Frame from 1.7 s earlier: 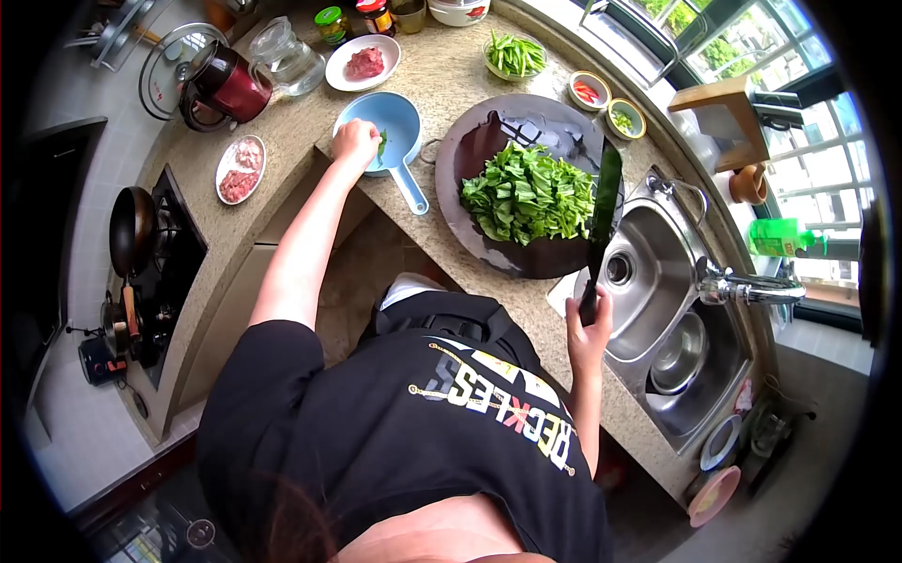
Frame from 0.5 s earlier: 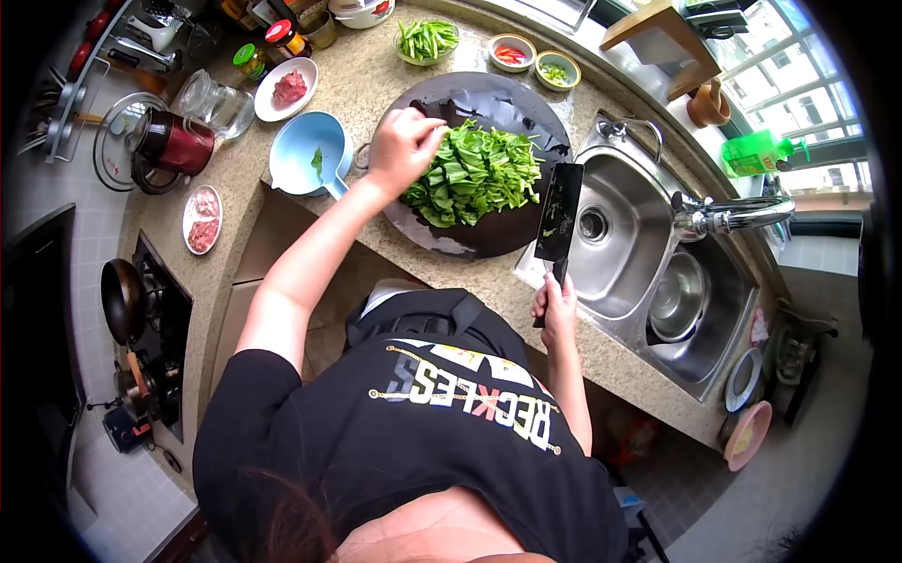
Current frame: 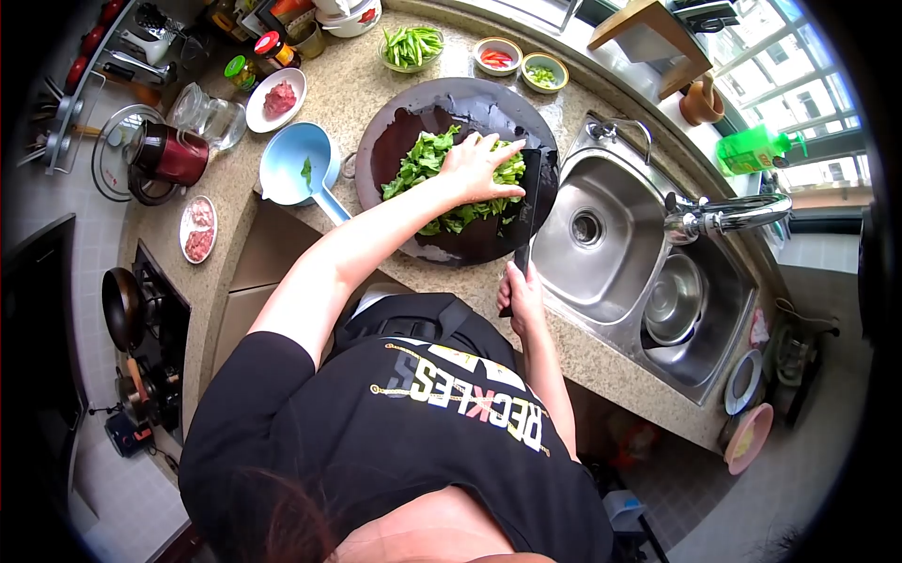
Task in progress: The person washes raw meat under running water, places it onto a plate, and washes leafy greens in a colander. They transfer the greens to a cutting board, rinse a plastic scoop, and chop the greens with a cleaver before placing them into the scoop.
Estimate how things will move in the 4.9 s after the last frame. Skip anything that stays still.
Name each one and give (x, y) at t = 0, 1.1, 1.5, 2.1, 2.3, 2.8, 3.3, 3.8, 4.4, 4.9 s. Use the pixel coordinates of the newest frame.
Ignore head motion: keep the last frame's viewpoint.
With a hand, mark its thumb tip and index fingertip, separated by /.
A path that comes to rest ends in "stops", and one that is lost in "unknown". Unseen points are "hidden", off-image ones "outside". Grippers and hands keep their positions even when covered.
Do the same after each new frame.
black cleaver: (527, 211) (526, 196) (523, 198) (519, 207) (518, 204) (435, 177) (300, 174) (296, 161) (285, 159) (312, 163)
bunch of chopped leafy greens: (490, 180) (522, 142) (519, 150) (521, 153) (520, 152) (435, 118) (290, 143) (309, 166) (292, 170) (293, 169)
left hand: (520, 195)/(523, 143) (531, 148)/(529, 128) (533, 152)/(531, 131) unknown
right hand: (510, 262)/(510, 265) (489, 242)/(497, 242) (485, 246)/(494, 245) (482, 250)/(491, 250) (482, 249)/(490, 249) (414, 230)/(425, 227) (301, 222)/(310, 219) (306, 211)/(316, 209) (301, 209)/(310, 205) (334, 222)/(343, 215)

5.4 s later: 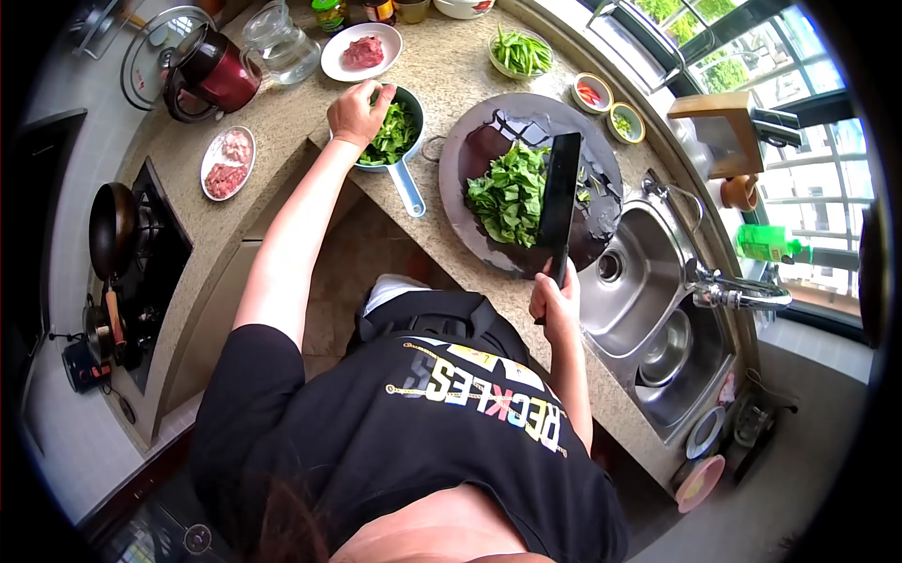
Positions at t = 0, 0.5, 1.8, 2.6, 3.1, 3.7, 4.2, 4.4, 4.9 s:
black cleaver: (560, 200) (590, 249) (587, 230) (620, 235) (602, 236) (582, 236) (491, 182) (415, 149) (424, 137)
bunch of chopped leafy greens: (510, 194) (510, 194) (566, 175) (630, 163) (607, 173) (584, 181) (477, 116) (390, 103) (379, 126)
left hand: (392, 87)/(381, 90) (482, 177)/(485, 142) (589, 193)/(592, 182) (642, 179)/(640, 176) (620, 180)/(615, 178) (594, 183)/(591, 184) (485, 118)/(484, 118) (403, 103)/(401, 104) (399, 118)/(390, 103)
right hand: (539, 275)/(547, 269) (565, 310)/(569, 310) (549, 304)/(558, 297) (565, 303)/(578, 296) (556, 301)/(567, 294) (543, 299)/(553, 291) (474, 264)/(483, 249) (418, 234)/(425, 219) (430, 215)/(435, 202)

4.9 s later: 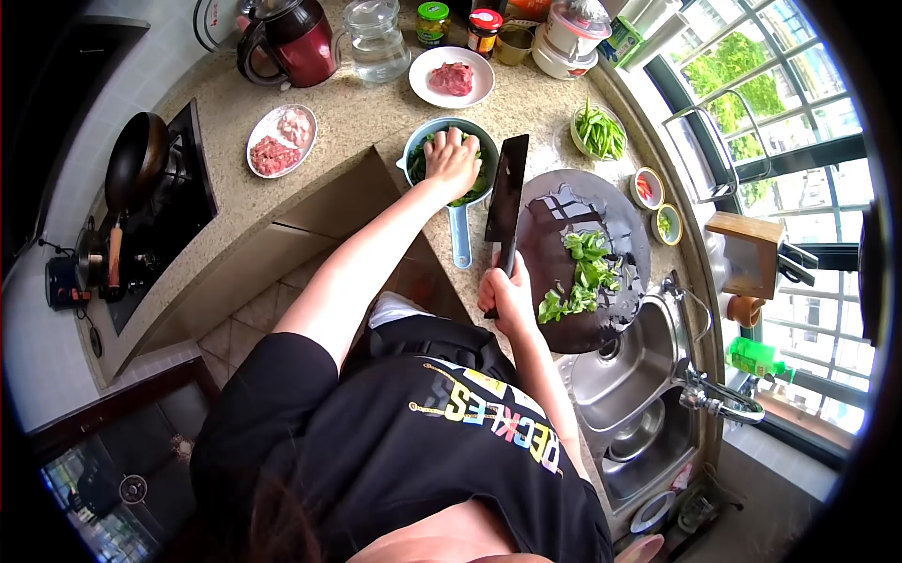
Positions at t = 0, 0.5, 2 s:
black cleaver: (506, 200) (538, 224) (628, 318)
left hand: (476, 163)/(472, 145) (470, 170)/(476, 131) (607, 281)/(613, 243)
right hand: (488, 276)/(497, 265) (515, 298)/(523, 288) (602, 359)/(611, 349)

